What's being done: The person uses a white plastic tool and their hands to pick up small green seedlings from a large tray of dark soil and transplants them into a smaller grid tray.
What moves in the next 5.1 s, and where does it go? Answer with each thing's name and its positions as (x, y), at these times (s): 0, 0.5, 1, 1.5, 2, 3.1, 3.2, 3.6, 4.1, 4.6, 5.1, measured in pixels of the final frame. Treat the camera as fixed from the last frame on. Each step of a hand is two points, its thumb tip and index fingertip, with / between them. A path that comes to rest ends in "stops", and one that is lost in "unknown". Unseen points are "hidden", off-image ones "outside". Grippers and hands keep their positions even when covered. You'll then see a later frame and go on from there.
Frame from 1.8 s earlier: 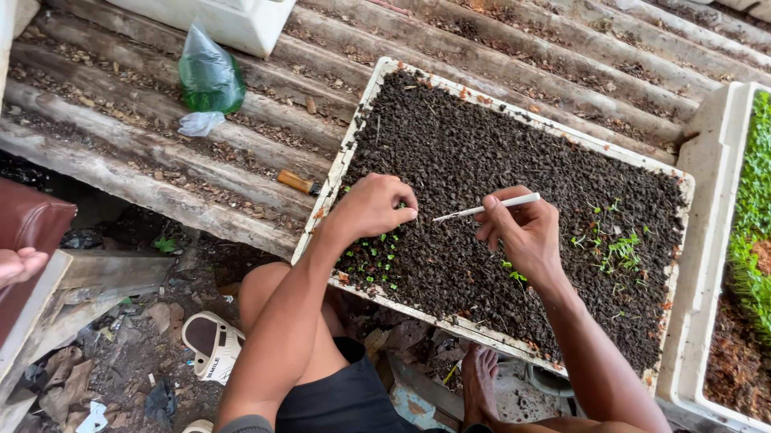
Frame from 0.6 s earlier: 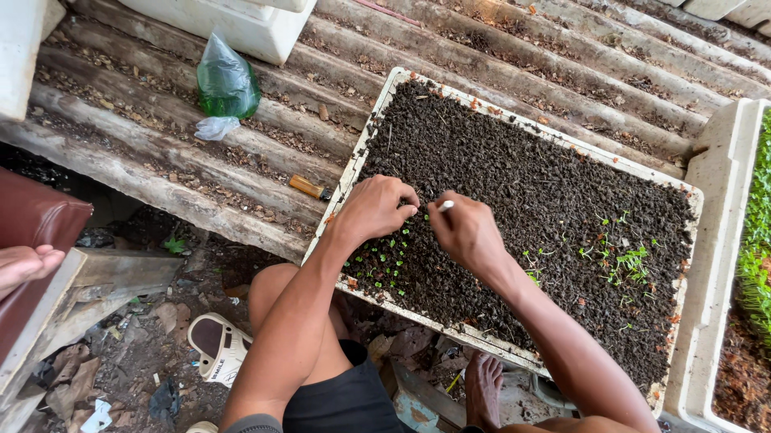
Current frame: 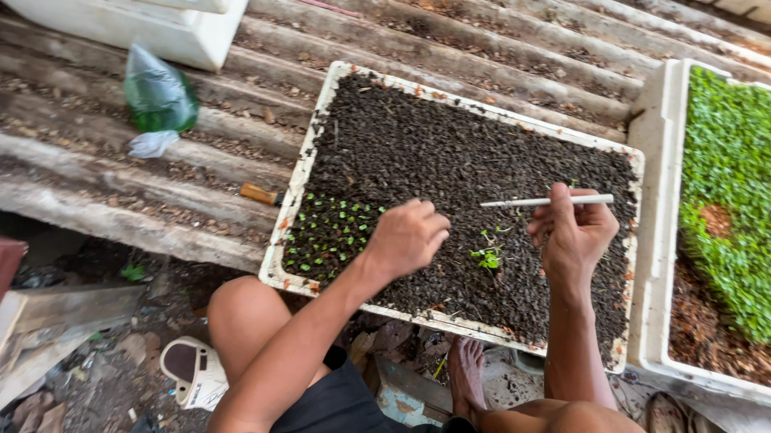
white plastic pointed tool: (547, 201) (551, 230) (546, 221) (403, 200) (378, 197) (395, 195) (407, 194) (550, 218) (527, 234) (490, 227) (438, 217)
left hand: (445, 236)/(444, 230) (480, 239)/(475, 239) (449, 218)/(446, 217) (354, 206)/(358, 208) (355, 207)/(361, 208) (371, 204)/(374, 205) (376, 202)/(378, 204) (457, 256)/(455, 252) (465, 253)/(461, 255) (389, 242)/(387, 249) (350, 229)/(348, 230)
right hand: (559, 185)/(552, 197) (564, 212)/(559, 224) (558, 204)/(552, 216) (394, 199)/(398, 205) (365, 207)/(373, 208) (381, 199)/(387, 207) (392, 195)/(400, 201) (555, 199)/(551, 213) (534, 214)/(530, 228) (491, 215)/(489, 223) (434, 208)/(434, 216)

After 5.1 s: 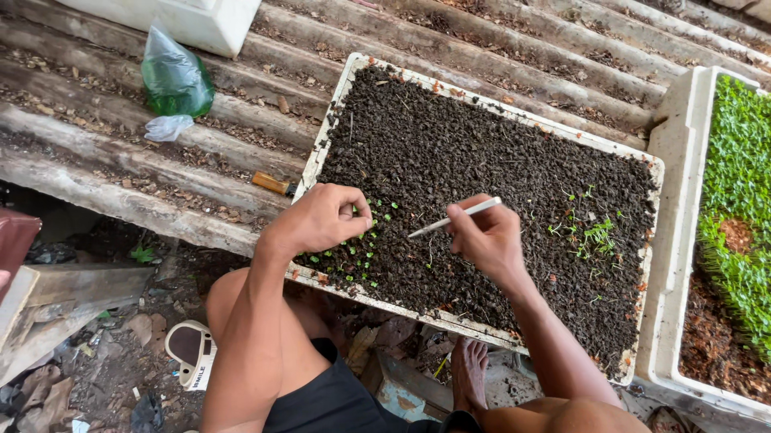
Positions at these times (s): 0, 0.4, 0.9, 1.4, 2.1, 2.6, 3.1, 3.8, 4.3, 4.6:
white plastic pointed tool: (455, 218) (398, 210) (412, 201) (429, 207) (440, 207) (497, 207) (456, 217) (396, 210) (426, 214) (424, 215)
left hand: (366, 224)/(363, 226) (368, 227)/(360, 231) (384, 233)/(381, 239) (381, 216)/(372, 222) (386, 219)/(385, 221) (420, 271)/(424, 265) (381, 242)/(380, 244) (370, 244)/(369, 250) (375, 229)/(372, 234) (372, 227)/(372, 235)
right hand: (452, 209)/(451, 216) (384, 217)/(386, 223) (398, 204)/(402, 209) (429, 193)/(430, 201) (437, 198)/(438, 206) (501, 195)/(499, 204) (456, 207)/(457, 214) (384, 222)/(388, 224) (428, 202)/(428, 208) (418, 206)/(421, 215)

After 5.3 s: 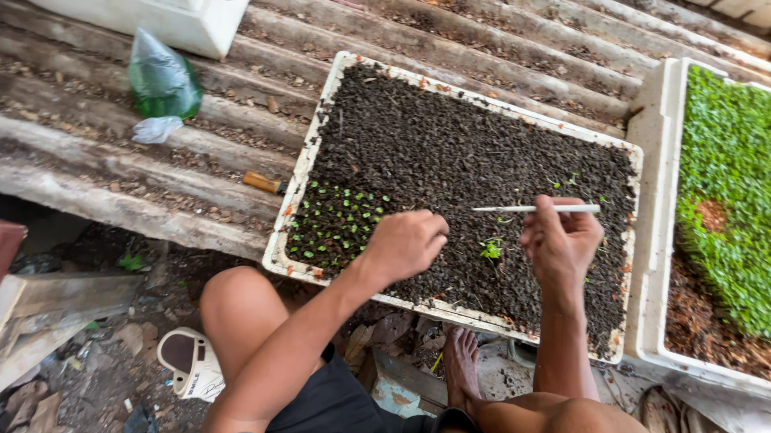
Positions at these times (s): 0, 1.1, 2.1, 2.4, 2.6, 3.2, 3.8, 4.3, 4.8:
white plastic pointed tool: (536, 209) (557, 244) (398, 216) (422, 214) (417, 216) (414, 217) (415, 215) (568, 215) (524, 214)
left hand: (443, 242)/(442, 239) (424, 243)/(420, 245) (363, 237)/(359, 246) (367, 228)/(362, 239) (368, 228)/(362, 236) (365, 231)/(362, 239) (374, 222)/(372, 229) (471, 259)/(468, 260) (439, 235)/(438, 234)
right hand: (543, 198)/(541, 206) (555, 235)/(554, 240) (381, 226)/(386, 228) (419, 208)/(419, 214) (413, 210)/(413, 215) (409, 209)/(411, 217) (401, 215)/(412, 222) (572, 200)/(567, 211) (522, 201)/(522, 211)

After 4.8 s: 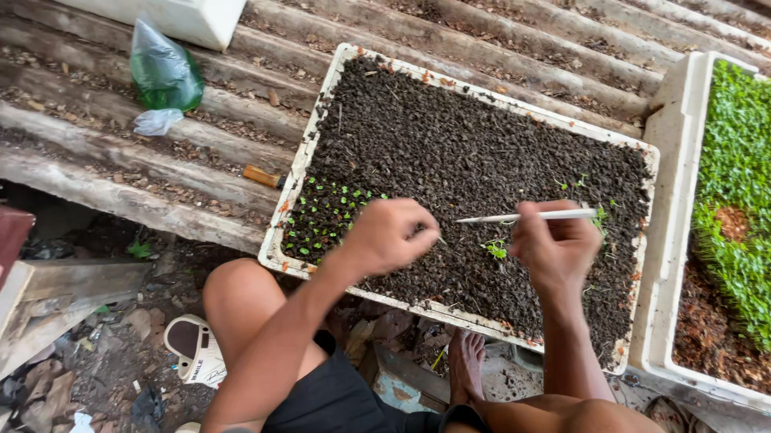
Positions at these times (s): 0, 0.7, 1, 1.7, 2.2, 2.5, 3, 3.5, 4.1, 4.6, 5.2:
white plastic pointed tool: (526, 216) (367, 228) (382, 218) (403, 223) (513, 218) (583, 248) (543, 249) (441, 253) (457, 252) (473, 253) (465, 253)
small clump of green seedlings: (496, 250) (496, 250) (496, 250) (496, 250) (496, 250) (500, 251) (446, 261) (396, 258) (407, 254) (420, 249) (420, 249)
left hand: (437, 234)/(435, 233) (342, 224)/(340, 234) (353, 225)/(350, 232) (359, 236)/(359, 245) (434, 231)/(433, 226) (494, 259)/(489, 246) (443, 264)/(442, 262) (387, 259)/(389, 257) (401, 258)/(400, 246) (412, 251)/(416, 246) (418, 239)/(424, 240)
right hand: (525, 203)/(525, 214) (355, 238)/(363, 243) (367, 228)/(377, 235) (389, 223)/(396, 233) (504, 208)/(507, 215) (589, 235)/(587, 245) (547, 237)/(546, 244) (431, 253)/(432, 255) (447, 249)/(447, 252) (471, 246)/(468, 251) (459, 246)/(457, 252)

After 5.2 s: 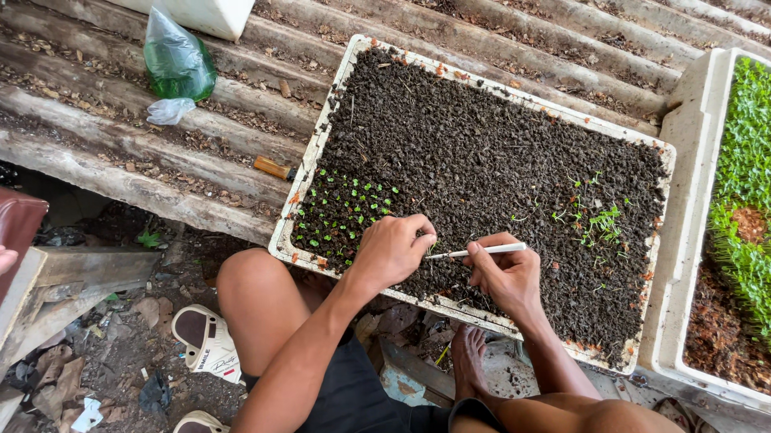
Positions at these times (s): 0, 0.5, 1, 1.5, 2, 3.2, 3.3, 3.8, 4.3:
white plastic pointed tool: (476, 251) (475, 251) (475, 251) (460, 249) (451, 250) (409, 240) (412, 237) (485, 235) (479, 238)
left hand: (429, 236)/(434, 238) (427, 253)/(438, 247) (412, 256)/(416, 255) (402, 254)/(405, 250) (369, 246)/(371, 242) (372, 246)/(379, 237) (376, 243)/(381, 237) (424, 242)/(423, 236) (394, 246)/(397, 248)
right hand: (470, 244)/(468, 250) (468, 244)/(467, 251) (469, 244)/(468, 251) (458, 244)/(455, 248) (444, 244)/(443, 250) (393, 239)/(401, 244) (394, 238)/(402, 242) (479, 226)/(481, 236) (472, 227)/(475, 241)

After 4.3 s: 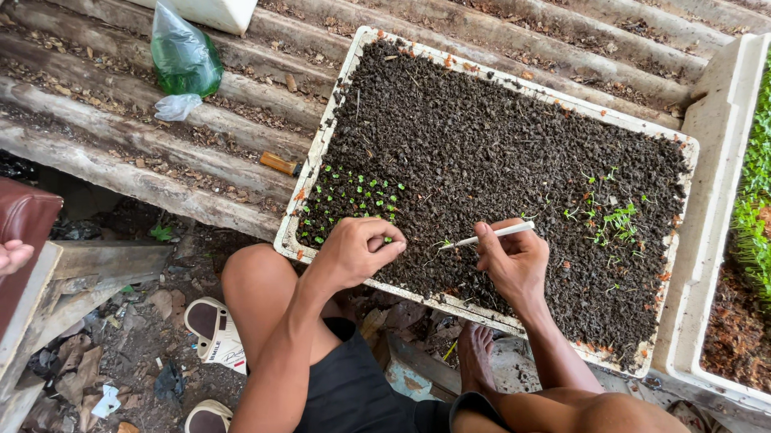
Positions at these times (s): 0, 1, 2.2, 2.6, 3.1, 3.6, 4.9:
white plastic pointed tool: (487, 236) (445, 251) (436, 267) (441, 270) (501, 248) (501, 248) (451, 253)
left hand: (399, 244)/(402, 245) (383, 267)/(386, 270) (382, 244)/(385, 250) (386, 247)/(389, 248) (439, 243)/(439, 242) (428, 244)/(431, 245) (390, 233)/(401, 214)
right hand: (480, 225)/(482, 238) (445, 241)/(444, 250) (423, 266)/(426, 266) (432, 268)/(432, 274) (498, 235)/(497, 248) (498, 234)/(498, 248) (437, 249)/(441, 255)

